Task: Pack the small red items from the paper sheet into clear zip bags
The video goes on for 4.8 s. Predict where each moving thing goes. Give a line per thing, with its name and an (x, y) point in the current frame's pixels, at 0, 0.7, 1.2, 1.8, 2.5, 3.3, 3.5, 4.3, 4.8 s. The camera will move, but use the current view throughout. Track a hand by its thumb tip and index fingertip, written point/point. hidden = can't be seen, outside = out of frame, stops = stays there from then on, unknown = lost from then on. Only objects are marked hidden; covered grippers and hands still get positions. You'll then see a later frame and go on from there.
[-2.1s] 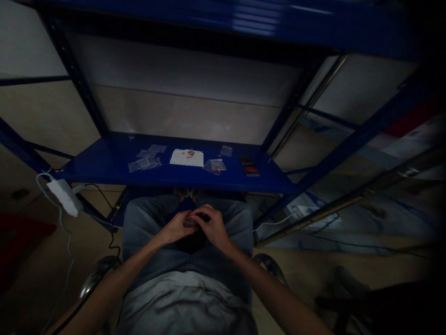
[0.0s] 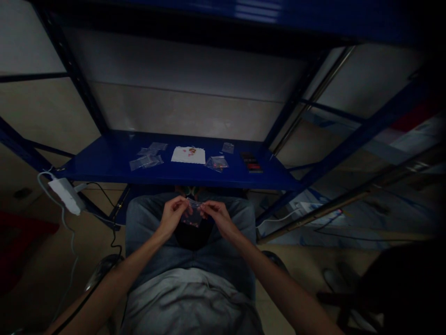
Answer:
clear zip bag with red items: (192, 214) (196, 221) (195, 222) (194, 227) (195, 221) (195, 214) (201, 219) (223, 156) (219, 160)
left hand: (190, 201)/(191, 207) (195, 207)/(196, 214) (196, 208)/(196, 215) (196, 209)/(195, 213) (194, 208)/(192, 212) (192, 205)/(194, 206) (195, 209)/(196, 211) (185, 196)/(190, 201) (182, 193)/(188, 198)
right hand: (202, 205)/(200, 210) (198, 208)/(198, 213) (197, 210)/(197, 214) (196, 211)/(196, 217) (198, 209)/(200, 214) (203, 203)/(199, 208) (203, 204)/(200, 208) (225, 148)/(226, 150) (169, 159)/(163, 152)

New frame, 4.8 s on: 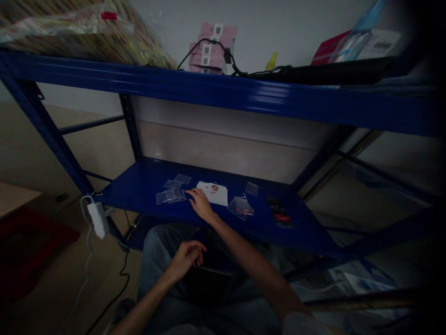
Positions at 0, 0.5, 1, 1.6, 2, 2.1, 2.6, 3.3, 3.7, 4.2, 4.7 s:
clear zip bag: (164, 196) (167, 196) (175, 188) (209, 278) (205, 275) (205, 275) hidden hidden (202, 257) (197, 251) (191, 240)
left hand: (202, 246)/(207, 250) (198, 244)/(202, 247) (196, 245)/(201, 246) (208, 268)/(219, 283) (207, 278)/(211, 276) (206, 277)/(211, 275) (204, 283)/(213, 273) (205, 288)/(211, 286) (205, 255)/(207, 256) (207, 251)/(206, 252) (201, 239)/(200, 240)
right hand: (192, 199)/(187, 191) (175, 198)/(173, 199) (183, 191)/(183, 188) (207, 274)/(206, 273) (209, 278)/(204, 276) (208, 280)/(202, 277) (208, 286)/(198, 282) (209, 303)/(199, 298) (223, 205)/(218, 202) (212, 194)/(211, 193) (213, 193)/(211, 193)

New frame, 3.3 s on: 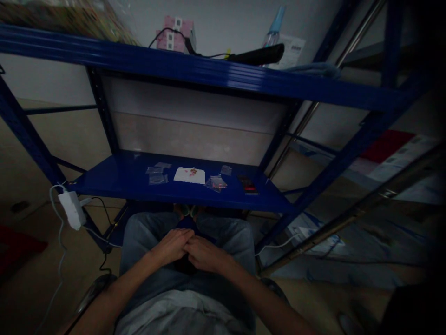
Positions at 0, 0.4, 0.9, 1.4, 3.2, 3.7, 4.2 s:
clear zip bag: hidden (183, 222) (179, 218) (172, 209) (174, 211) (173, 208) (181, 219)
small red item: hidden hidden hidden hidden (192, 172) (192, 191) (193, 226)
left hand: (186, 244)/(192, 241) (186, 220)/(187, 221) (188, 216)/(186, 217) (182, 207)/(181, 208) (184, 208)/(181, 207) (183, 206)/(179, 206) (187, 223)/(190, 220)
right hand: (190, 254)/(182, 252) (201, 179)/(196, 178) (191, 175)/(191, 174) stops

